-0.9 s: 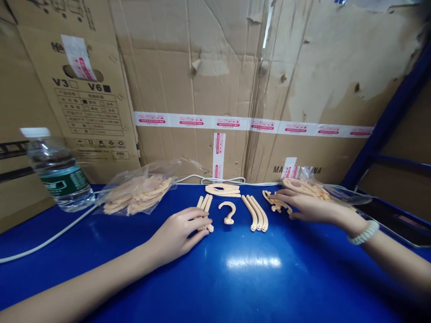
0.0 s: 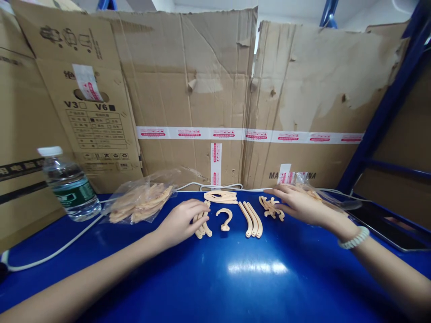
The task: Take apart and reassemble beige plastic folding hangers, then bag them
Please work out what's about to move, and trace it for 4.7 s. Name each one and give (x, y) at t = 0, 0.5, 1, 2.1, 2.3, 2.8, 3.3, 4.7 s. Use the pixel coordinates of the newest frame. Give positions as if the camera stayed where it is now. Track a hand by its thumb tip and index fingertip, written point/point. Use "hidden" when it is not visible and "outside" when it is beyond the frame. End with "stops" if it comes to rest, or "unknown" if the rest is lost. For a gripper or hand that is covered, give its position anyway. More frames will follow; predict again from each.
beige folding hanger arm: (199, 230) (197, 215) stops
beige folding hanger: (220, 198) (223, 195) (228, 218) (226, 248) (231, 248) (221, 285) (217, 296) (214, 263)
small beige hanger clip: hidden hidden hidden (265, 209) (267, 221) (270, 253) (267, 250) hidden
left hand: (208, 217)/(211, 212) (224, 198)/(226, 192) (219, 226)/(230, 204) (215, 242)/(219, 236) (222, 257)/(229, 253) (230, 265)/(238, 277) (230, 264)/(234, 283) (220, 235)/(225, 228)
right hand: (274, 203)/(265, 194) (275, 197)/(268, 195) (245, 217)/(240, 213) (249, 229)/(255, 230) (245, 239)/(252, 238) (247, 258)/(238, 263) (247, 258)/(237, 265) unknown

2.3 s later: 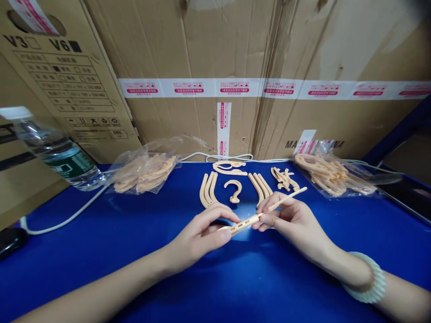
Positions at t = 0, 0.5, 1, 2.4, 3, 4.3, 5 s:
beige folding hanger: (242, 224) (231, 260) (227, 270) (223, 237) (222, 235) (219, 220) (221, 221)
small beige hanger clip: (288, 197) (291, 234) (286, 229) hidden hidden hidden hidden
beige hanger arm with hole: hidden hidden hidden (235, 235) (236, 219) (267, 185) (271, 189)
beige hanger hook: hidden hidden hidden (228, 237) (229, 233) (229, 217) (230, 218)
left hand: (232, 234)/(239, 229) (241, 240)/(248, 250) (241, 239)/(245, 256) (229, 210)/(234, 202) (221, 193)/(235, 199) (224, 200)/(225, 215) (223, 201)/(225, 216)
right hand: (259, 216)/(267, 214) (261, 236)/(251, 241) (260, 235)/(249, 243) unknown

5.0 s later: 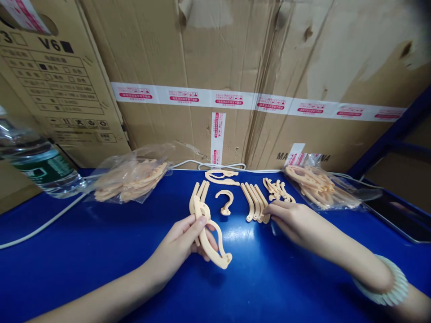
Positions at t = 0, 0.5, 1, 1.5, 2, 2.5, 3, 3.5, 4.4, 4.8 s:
beige folding hanger: (209, 238) (214, 238) (215, 239) (216, 236) (225, 242) (228, 252) (208, 245) (199, 241) (218, 253) (195, 238)
small beige hanger clip: hidden hidden hidden (221, 233) (250, 255) (252, 257) (274, 216) (283, 188) hidden hidden
beige hanger hook: (219, 233) (222, 245) (229, 258) (237, 273) (206, 270) (208, 294) (202, 283) (222, 234) (249, 232) (251, 242)
left hand: (212, 215)/(214, 230) (218, 232)/(223, 220) (217, 232)/(222, 222) (215, 234)/(222, 225) (216, 244)/(226, 232) (226, 259)/(217, 259) (215, 233)/(220, 247) (202, 212)/(202, 212) (219, 252)/(221, 226) (220, 275)/(224, 284)
right hand: (276, 214)/(272, 224) (253, 256)/(224, 239) (243, 271)/(223, 259) (253, 252)/(235, 229) (240, 246)/(245, 261) (238, 260)/(251, 286) (270, 222)/(262, 225) (290, 190)/(276, 191) (237, 281)/(236, 270) (236, 284)/(240, 283)

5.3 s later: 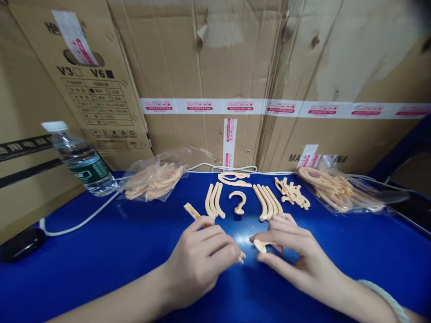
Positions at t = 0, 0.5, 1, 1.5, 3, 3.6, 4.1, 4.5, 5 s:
beige folding hanger: (199, 219) (202, 204) (205, 194) (207, 194) (205, 201) stops
beige hanger hook: (263, 245) (265, 230) (237, 198) (239, 199) stops
beige folding hanger: (234, 179) (234, 179) (234, 179) (234, 179) (257, 216) (246, 237) (237, 235) (234, 260) (230, 295)
small beige hanger clip: hidden hidden hidden hidden hidden hidden (298, 189) (283, 223) (294, 257)
beige hanger hook: hidden hidden hidden hidden hidden (244, 231) (233, 223) hidden hidden
left hand: (231, 246)/(237, 257) (193, 218)/(212, 213) (217, 225)/(228, 211) (220, 215)/(222, 213) (228, 226)/(229, 212) (232, 232)/(228, 229) (221, 219)/(220, 233) (245, 243)/(239, 251) (246, 252)/(243, 273)
right hand: (257, 256)/(254, 251) (261, 236)/(256, 232) (242, 213)/(234, 211) (244, 201)/(237, 191) (276, 199)/(270, 195) (263, 235)/(269, 235) (276, 209)/(278, 213) (258, 239)/(258, 240) (266, 255)/(251, 258)

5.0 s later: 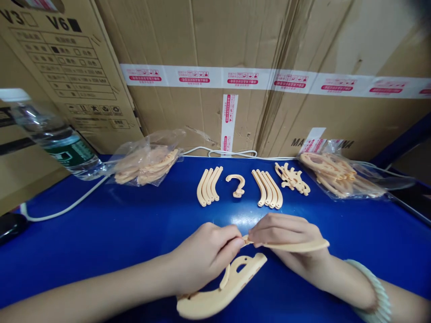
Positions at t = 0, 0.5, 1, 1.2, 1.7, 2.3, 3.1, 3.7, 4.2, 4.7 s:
beige folding hanger: (226, 283) (218, 270) (208, 245) (211, 245) (221, 241) (226, 228) (226, 225) (217, 215) (219, 218) (220, 218)
small beige hanger clip: (296, 246) (322, 303) (304, 164) (302, 175) hidden hidden hidden hidden hidden hidden
beige hanger arm with hole: hidden hidden (221, 234) (225, 238) (234, 226) (241, 208) (287, 204) (325, 195) (279, 187) (279, 187)
beige hanger hook: hidden hidden hidden hidden hidden hidden (244, 214) (232, 205) (235, 208) (235, 208)
left hand: (244, 238)/(240, 259) (243, 231)/(235, 256) (235, 214)/(236, 223) (236, 215)/(237, 219) (232, 217)/(238, 210) (238, 230)/(240, 210) (229, 213)/(232, 228) (223, 198)/(217, 211) stops
right hand: (265, 243)/(249, 245) (283, 256)/(254, 252) (303, 175)/(301, 170) (303, 178)/(299, 172) (257, 264)/(236, 256) (253, 256)/(243, 258) (262, 229)/(257, 235) (287, 217)/(277, 224) (294, 190)/(283, 197) (292, 195)/(283, 204)

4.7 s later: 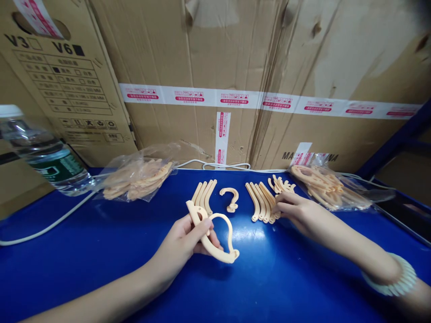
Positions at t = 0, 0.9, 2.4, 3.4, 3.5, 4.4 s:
beige folding hanger: (212, 237) (213, 233) (233, 247) (202, 247) (198, 247) (217, 253)
small beige hanger clip: hidden hidden (267, 266) (294, 199) (307, 181) hidden
beige hanger hook: (228, 225) (231, 222) (218, 274) (209, 252) (217, 244) (233, 229)
left hand: (218, 218)/(212, 230) (221, 226)/(217, 229) (225, 249)/(232, 239) (217, 220)/(222, 229) (216, 216)/(219, 219) (222, 226)/(218, 223)
right hand: (285, 209)/(276, 218) (275, 222)/(265, 219) (246, 248)/(248, 268) (291, 205)/(286, 210) (304, 190)/(298, 191) (246, 283)/(231, 261)

